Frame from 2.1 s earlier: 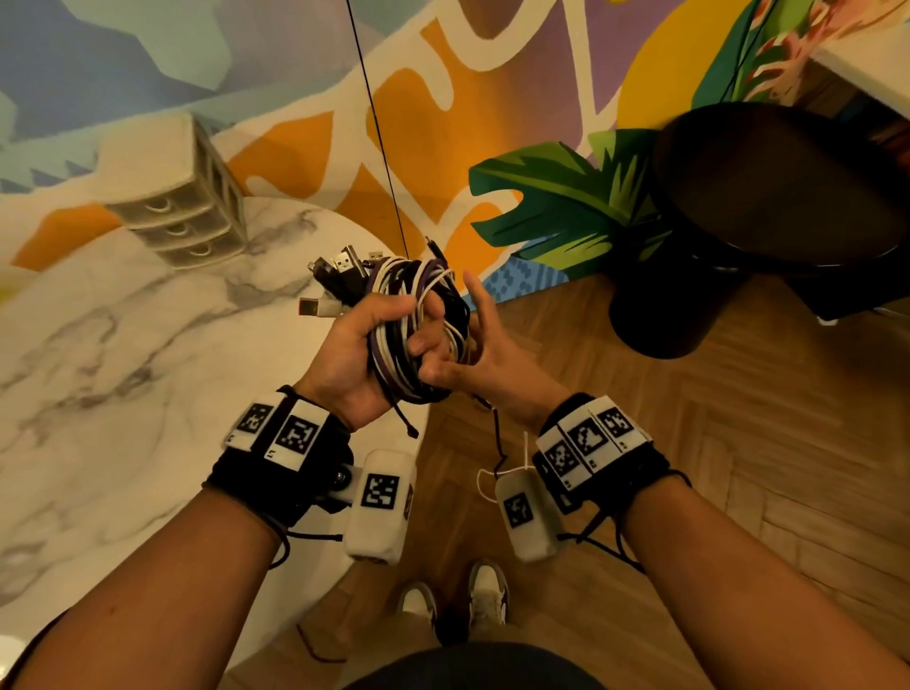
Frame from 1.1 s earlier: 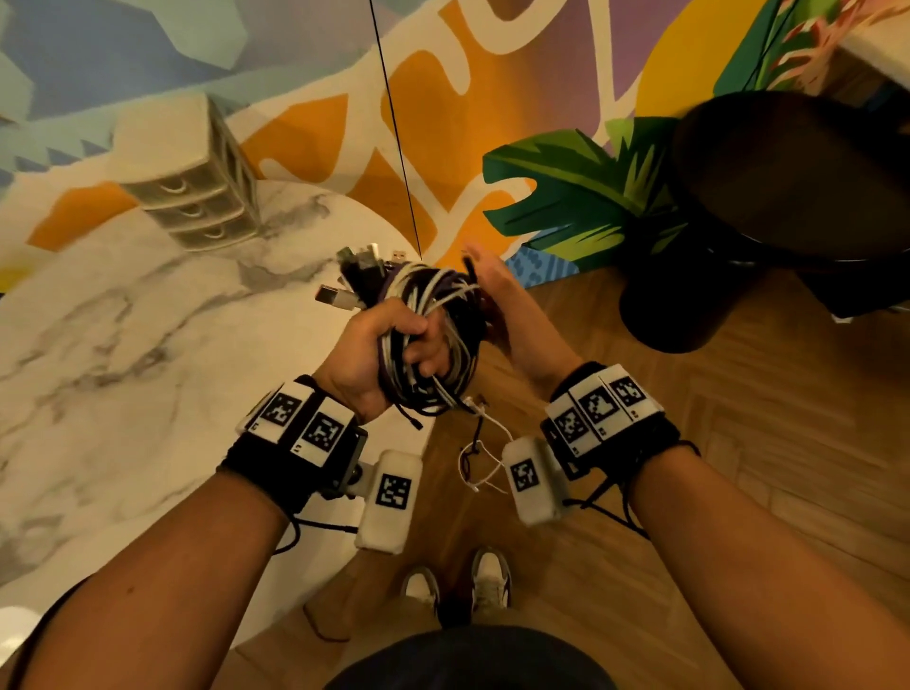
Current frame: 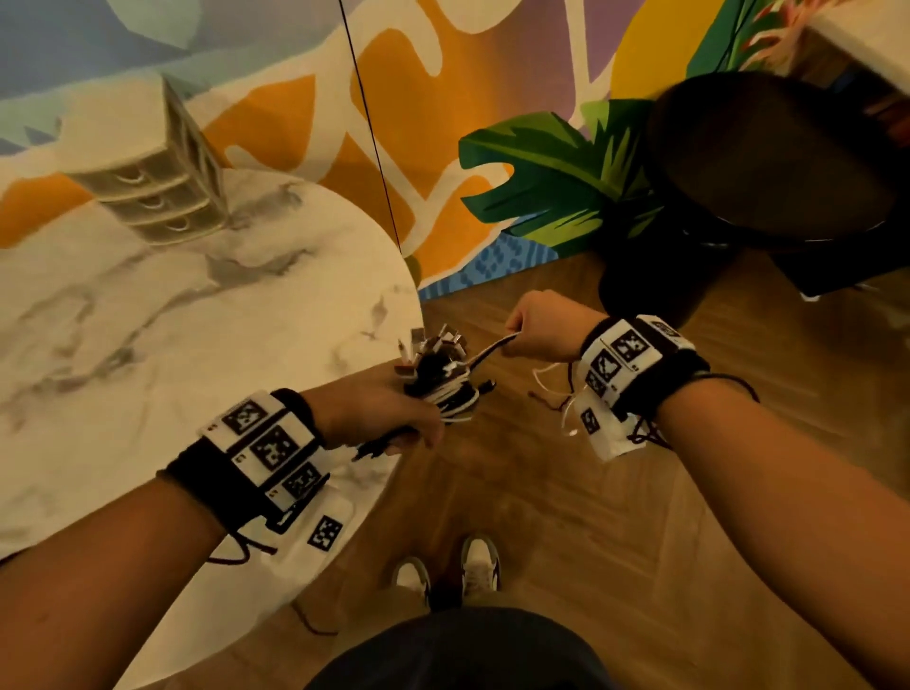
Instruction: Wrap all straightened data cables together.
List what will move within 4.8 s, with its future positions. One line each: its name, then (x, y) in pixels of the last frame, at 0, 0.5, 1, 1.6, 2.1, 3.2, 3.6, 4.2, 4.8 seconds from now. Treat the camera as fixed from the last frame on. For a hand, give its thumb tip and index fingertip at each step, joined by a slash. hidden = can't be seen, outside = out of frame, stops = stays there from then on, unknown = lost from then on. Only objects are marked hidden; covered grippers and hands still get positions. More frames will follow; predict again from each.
coiled bundle of black and white data cables: (441, 381) (397, 335) (397, 298) (381, 317) (346, 265) (385, 326) (432, 347) (411, 328) (385, 315)
left hand: (446, 441)/(433, 437) (419, 296)/(440, 309) (419, 298)/(449, 262) (387, 317)/(436, 297) (381, 288)/(411, 266) (395, 362)/(427, 361) (440, 394)/(438, 392) (451, 340)/(438, 368) (400, 294)/(430, 276)
right hand: (501, 346)/(526, 354) (425, 297)/(430, 341) (398, 395)/(413, 422) (457, 357)/(477, 294) (449, 390)/(480, 310) (460, 340)/(470, 360) (471, 316)/(482, 349) (438, 288)/(439, 333) (359, 418)/(356, 456)

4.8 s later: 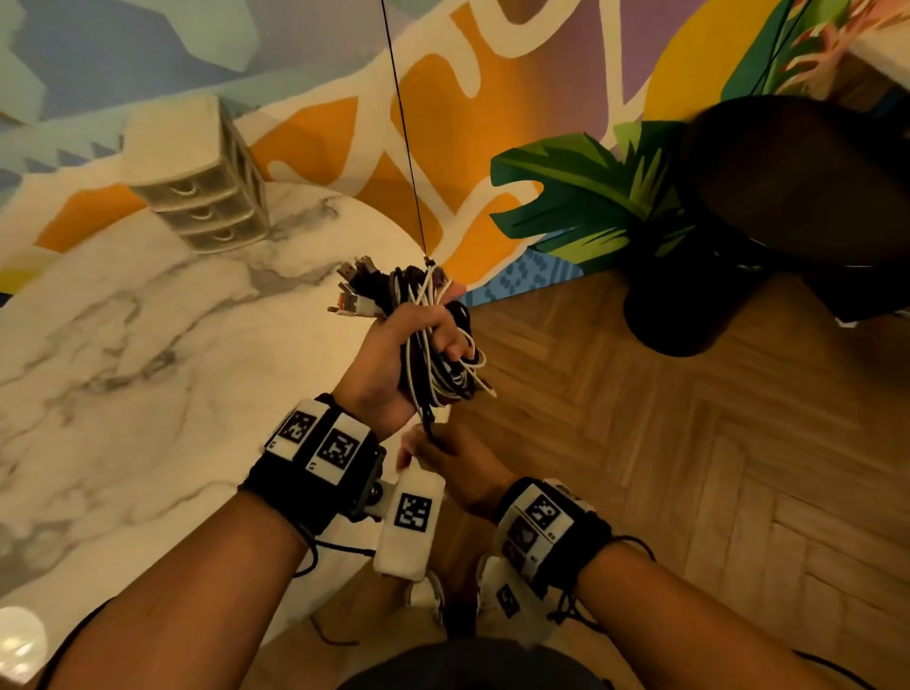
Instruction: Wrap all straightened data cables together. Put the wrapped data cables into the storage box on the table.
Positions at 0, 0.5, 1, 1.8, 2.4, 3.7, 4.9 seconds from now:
coiled bundle of black and white data cables: (429, 330) (424, 330) (452, 382) (431, 349) (436, 354) (304, 343) (192, 266)
left hand: (447, 311)/(473, 294) (448, 318)/(482, 294) (469, 379)/(526, 368) (466, 367)/(482, 341) (444, 331)/(484, 326) (302, 349)/(311, 317) (185, 262)/(185, 256)
right hand: (399, 430)/(395, 468) (431, 406)/(423, 413) (497, 364)/(508, 386) (480, 345)/(448, 367) (454, 334)/(441, 343) (308, 338)/(325, 370) (189, 260)/(205, 259)

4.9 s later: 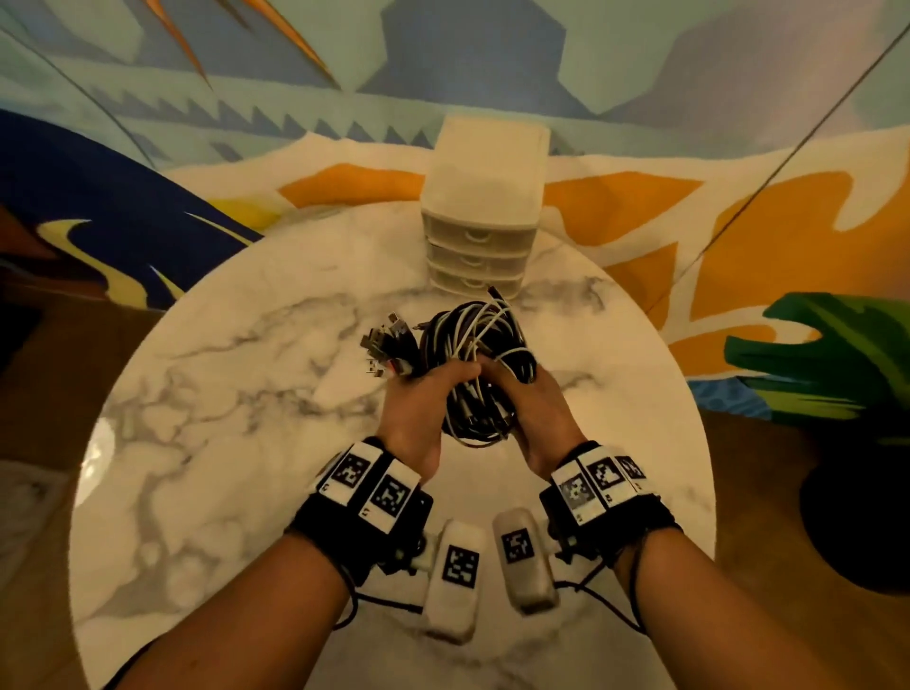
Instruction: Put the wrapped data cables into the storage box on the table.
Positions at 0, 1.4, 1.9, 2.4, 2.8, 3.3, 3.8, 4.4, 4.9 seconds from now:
coiled bundle of black and white data cables: (472, 364) (413, 314) (423, 322) (389, 308) (397, 287) (417, 291) (465, 295) (465, 332) (457, 331)
translucent plastic drawer: (473, 285) (473, 285) (473, 285) (473, 285) (480, 285) (481, 281) (496, 303) (469, 314) (469, 314)
left hand: (475, 368)/(470, 348) (400, 289)/(413, 289) (425, 326)/(428, 315) (391, 311)/(392, 305) (397, 289)/(400, 280) (417, 291)/(419, 287) (461, 293)/(465, 290) (467, 325)/(468, 331) unknown
right hand: (476, 361)/(479, 347) (425, 294)/(439, 267) (436, 311)/(451, 276) (452, 295)/(460, 275) (455, 338)/(465, 299) (460, 328)/(469, 286) (456, 392)/(469, 350) (454, 416)/(442, 385) (419, 300)/(404, 290)

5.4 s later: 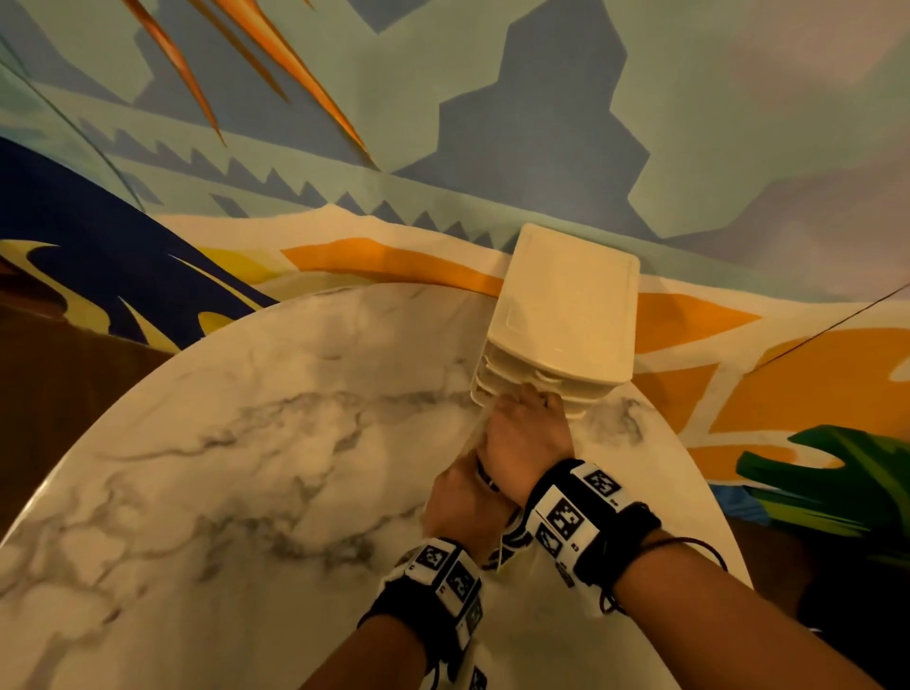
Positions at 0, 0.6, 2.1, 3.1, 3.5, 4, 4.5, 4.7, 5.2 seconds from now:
coiled bundle of black and white data cables: (500, 498) (506, 489) (525, 457) (535, 445) (539, 442) (536, 443) stops
left hand: (514, 475)/(502, 476) (532, 488)/(496, 441) (522, 432)/(494, 385) (537, 468)/(515, 406) (535, 474)/(523, 425) (538, 473)/(528, 424) (540, 469)/(522, 404) (537, 466)/(515, 410) (521, 469)/(511, 410)
right hand: (484, 429)/(491, 430) (491, 442)/(487, 424) (519, 497)/(555, 414) (487, 526)/(545, 435) (487, 530)/(523, 426) (492, 519)/(524, 420) (491, 511)/(526, 411) (496, 504)/(530, 412) (512, 503)/(544, 451)

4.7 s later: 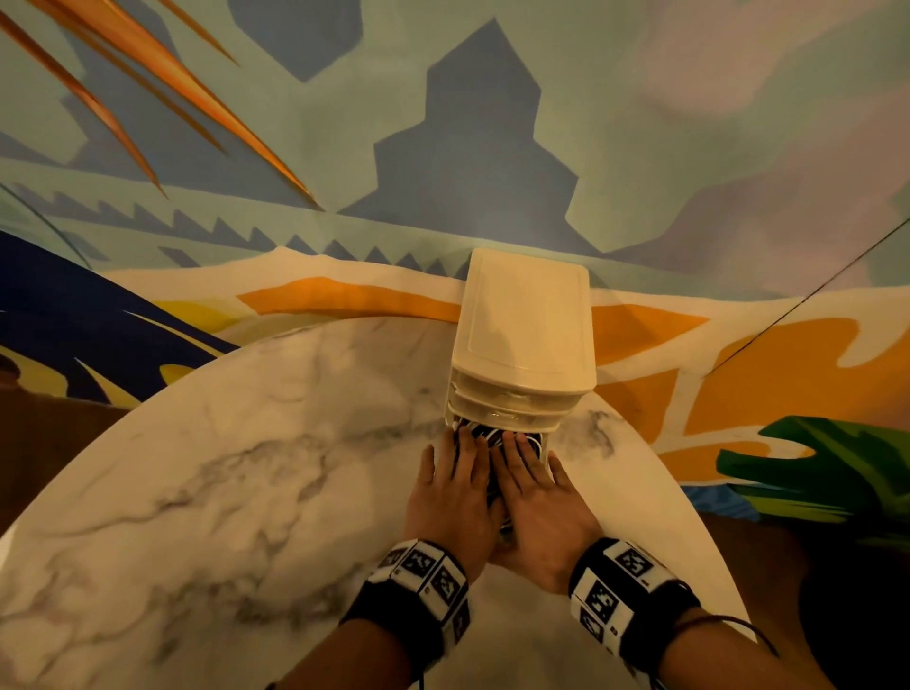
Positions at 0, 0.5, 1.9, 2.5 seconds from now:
coiled bundle of black and white data cables: (498, 458) (498, 465) (488, 446) (505, 438)
translucent plastic drawer: (496, 487) (496, 487) (504, 465) (507, 449)
left hand: (505, 491)/(480, 436) (489, 497)/(476, 436) (513, 493)/(502, 454) (472, 472)/(476, 454)
right hand: (468, 537)/(494, 436) (485, 534)/(515, 475) (513, 501)/(515, 461) (518, 484)/(519, 480)

